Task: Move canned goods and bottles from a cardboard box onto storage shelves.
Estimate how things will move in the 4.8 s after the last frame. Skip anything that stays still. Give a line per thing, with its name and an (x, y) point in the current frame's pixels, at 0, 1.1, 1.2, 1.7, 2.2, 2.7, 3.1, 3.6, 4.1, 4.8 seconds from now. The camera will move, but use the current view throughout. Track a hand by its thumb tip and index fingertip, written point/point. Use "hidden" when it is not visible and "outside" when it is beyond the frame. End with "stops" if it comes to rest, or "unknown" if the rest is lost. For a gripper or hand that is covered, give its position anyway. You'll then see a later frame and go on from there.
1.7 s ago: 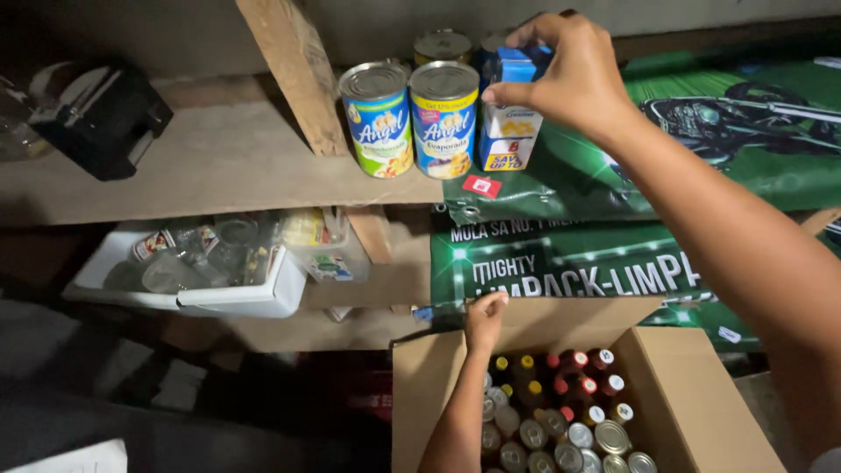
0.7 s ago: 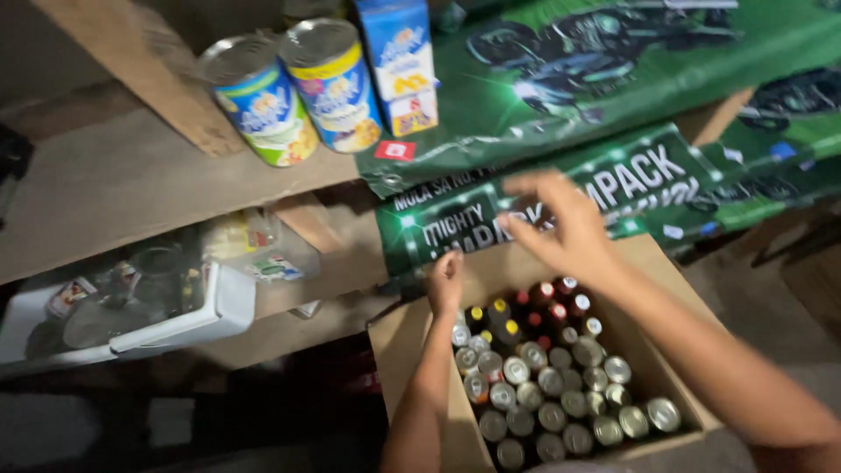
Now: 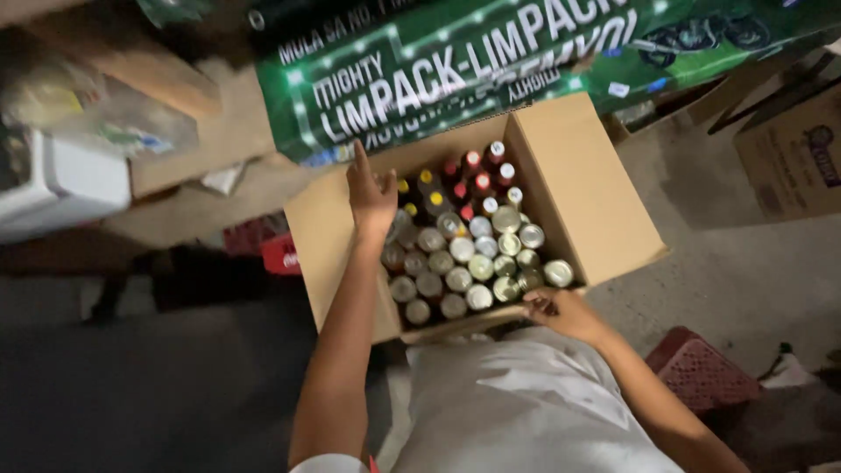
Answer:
ketchup bottle with yellow neck seal: (514, 198) (514, 198) (514, 198) (514, 198) (519, 202) (514, 206) (515, 206) (517, 208) (516, 189) (587, 25)
left hand: (393, 173)/(355, 142) (396, 155)/(388, 126) (394, 149)/(386, 112) (383, 147)/(383, 101) (380, 156)/(387, 111) (379, 155)/(384, 108) (379, 157)/(384, 111) (379, 160)/(383, 115) (378, 158)/(381, 116) (366, 129)/(369, 85)
right hand: (527, 314)/(526, 301) (555, 294)/(552, 285) (556, 296)/(551, 289) (537, 258)/(534, 252) (517, 215)/(516, 199) (516, 210)/(513, 204) (522, 209)/(520, 203) (519, 211)/(525, 203) (530, 186)/(537, 178) outside

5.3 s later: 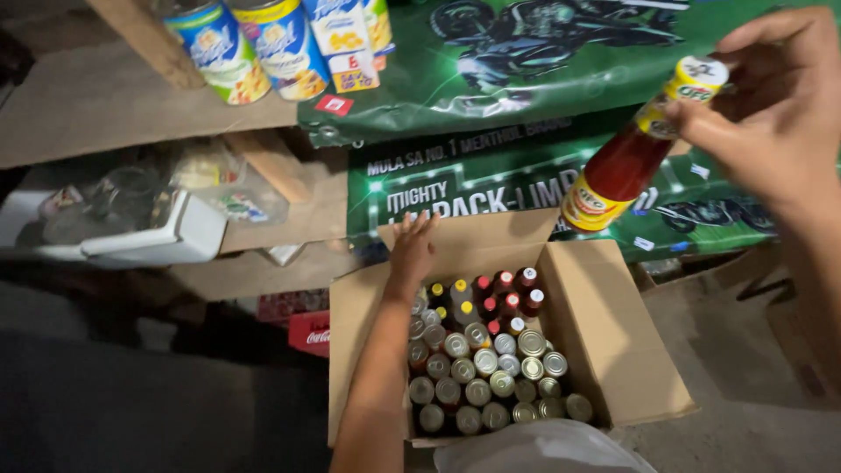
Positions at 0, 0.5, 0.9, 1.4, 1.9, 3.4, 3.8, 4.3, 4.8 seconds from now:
ketchup bottle with yellow neck seal: (631, 155) (602, 190) (543, 226) (478, 255) (380, 240) (336, 169) (337, 179) stops
open cardboard box: (497, 335) (505, 358) (500, 363) (500, 363) (500, 363) (500, 363) (500, 363) (500, 363) (523, 341)
left hand: (429, 246)/(438, 213) (455, 271)/(449, 240) (555, 279)/(502, 229) (500, 281)/(464, 254) (397, 313)/(359, 284) (348, 392)/(346, 391) (359, 387)/(357, 377) (423, 342)/(419, 317) (444, 279)/(438, 259)
right hand: (681, 106)/(739, 56) (634, 148)/(672, 101) (562, 203)/(577, 152) (483, 246)/(476, 192) (373, 234)/(379, 213) (327, 149)/(329, 129) (346, 231)/(348, 230) (484, 372)/(483, 362) (554, 344)/(558, 327)

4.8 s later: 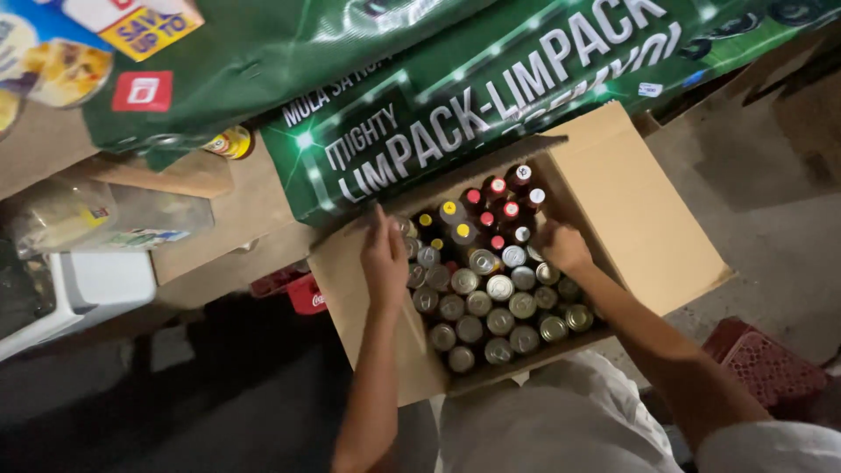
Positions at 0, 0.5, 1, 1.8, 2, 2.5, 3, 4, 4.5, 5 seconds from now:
red ketchup bottle with white-topped cap: (534, 200) (537, 202) (541, 200) (538, 217) (496, 238) (336, 267) (234, 234) (225, 136) (213, 144) (223, 152)
open cardboard box: (506, 256) (516, 258) (521, 257) (508, 277) (500, 286) stops
left hand: (396, 228)/(382, 204) (388, 210)/(369, 175) (391, 206)/(372, 170) (416, 248)/(375, 211) (441, 268)/(401, 224) (376, 282)/(317, 248) (299, 297)/(242, 284) (342, 368)/(334, 360) (343, 372)/(338, 360) (384, 342)/(368, 320)
right hand: (540, 244)/(542, 222) (537, 210)/(534, 203) (547, 210)/(543, 203) (548, 220)/(561, 202) (498, 242)/(496, 206) (288, 307)/(268, 259) (193, 224)/(178, 182) (184, 118)/(177, 93) (181, 134)/(178, 99) (415, 300)/(405, 279)

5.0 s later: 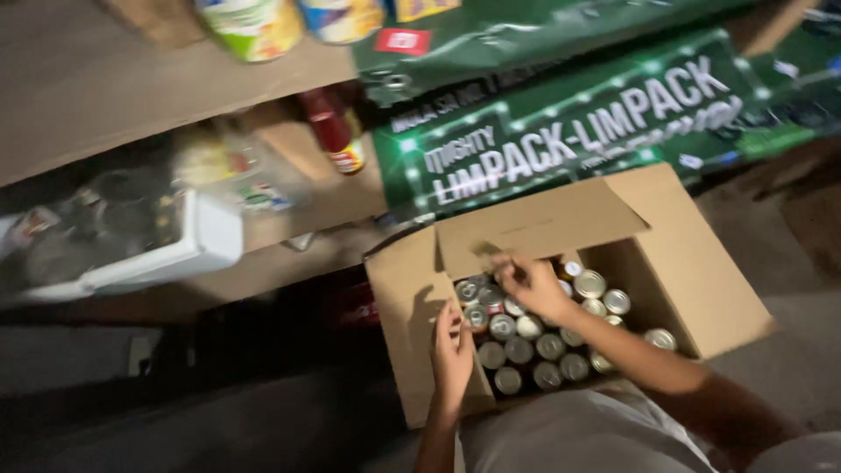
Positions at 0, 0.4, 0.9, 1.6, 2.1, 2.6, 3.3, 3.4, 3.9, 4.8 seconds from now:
brown sauce bottle with red cap: (560, 244) (560, 244) (560, 244) (576, 242) (592, 236) (618, 225) (526, 244) (505, 243) (399, 176) (367, 150)
open cardboard box: (559, 302) (559, 302) (589, 265) (596, 270) (584, 267) (573, 286) stops
left hand: (467, 322)/(452, 301) (503, 269)/(489, 243) (511, 218)/(494, 183) (519, 210)/(497, 169) (512, 210)/(492, 167) (526, 229)/(498, 194) (540, 269)/(491, 238) (521, 265)/(472, 238) (426, 201)/(378, 189) (395, 170)/(350, 162)
right hand: (504, 281)/(496, 261) (582, 331)/(574, 321) (595, 254)/(592, 247) (587, 246)/(578, 237) (611, 236)/(601, 219) (644, 224)/(638, 198) (567, 239)/(530, 204) (540, 240)/(504, 203) (522, 261)/(512, 234) (558, 308)/(549, 294)

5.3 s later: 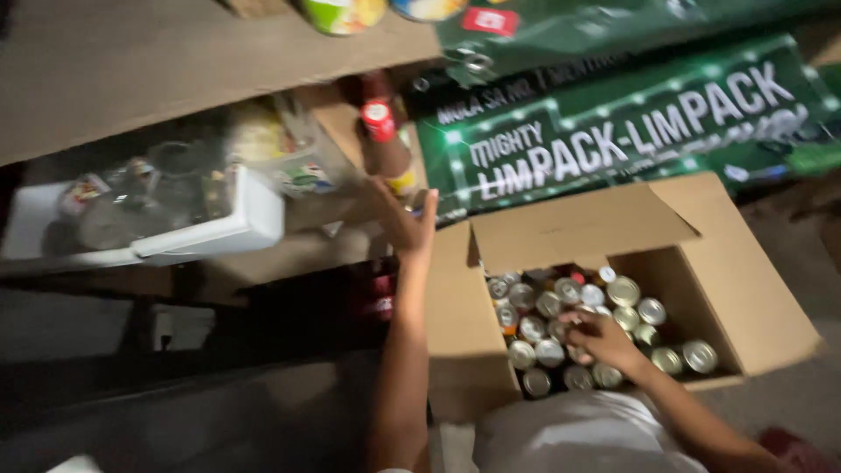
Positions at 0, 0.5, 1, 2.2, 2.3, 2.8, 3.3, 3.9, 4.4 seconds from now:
red ketchup bottle with white-topped cap: hidden hidden hidden (613, 226) (614, 226) (616, 221) (633, 225) (679, 235) (619, 208)
open cardboard box: (598, 302) (598, 302) (611, 284) (627, 267) (632, 266) (634, 260) (635, 269) (616, 283) (616, 283)
left hand: (433, 192)/(374, 178) (516, 251)/(498, 228) (558, 256)/(540, 236) (536, 182)/(527, 181) (539, 180)/(529, 180) (537, 177)/(529, 173) (525, 185)/(518, 184) (530, 230)/(530, 228) (587, 256)/(566, 198)
right hand: (570, 334)/(560, 321) (589, 338)/(579, 325) (636, 325)/(625, 317) (615, 226)/(609, 219) (616, 224)/(613, 221) (627, 229)/(624, 220) (652, 237)/(651, 220) (693, 236)/(681, 205) (672, 193)/(649, 156)

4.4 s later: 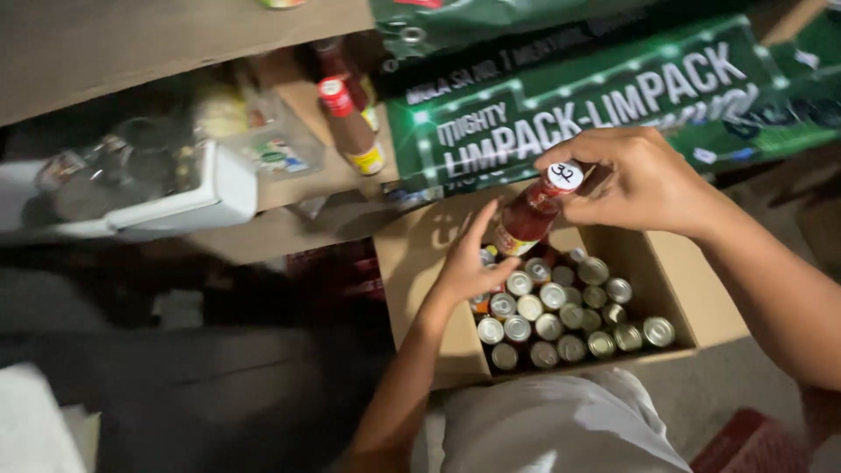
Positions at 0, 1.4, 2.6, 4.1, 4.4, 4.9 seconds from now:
red ketchup bottle with white-topped cap: (532, 214) (404, 80) (402, 102) stops
brown sauce bottle with red cap: hidden hidden hidden (561, 213) (560, 219) (581, 229)
open cardboard box: (559, 289) (559, 289) (559, 289) (587, 240) (582, 238) (577, 247)
left hand: (514, 260)/(494, 200) (424, 89)/(390, 93) (497, 215)/(485, 197) (509, 172)/(510, 150) (510, 172)/(511, 149) (505, 172)/(503, 150)
right hand: (570, 203)/(546, 164) (580, 292)/(577, 266) (552, 319)/(545, 299) (556, 217)/(551, 203) (562, 229)/(559, 218) (587, 226)/(589, 214)

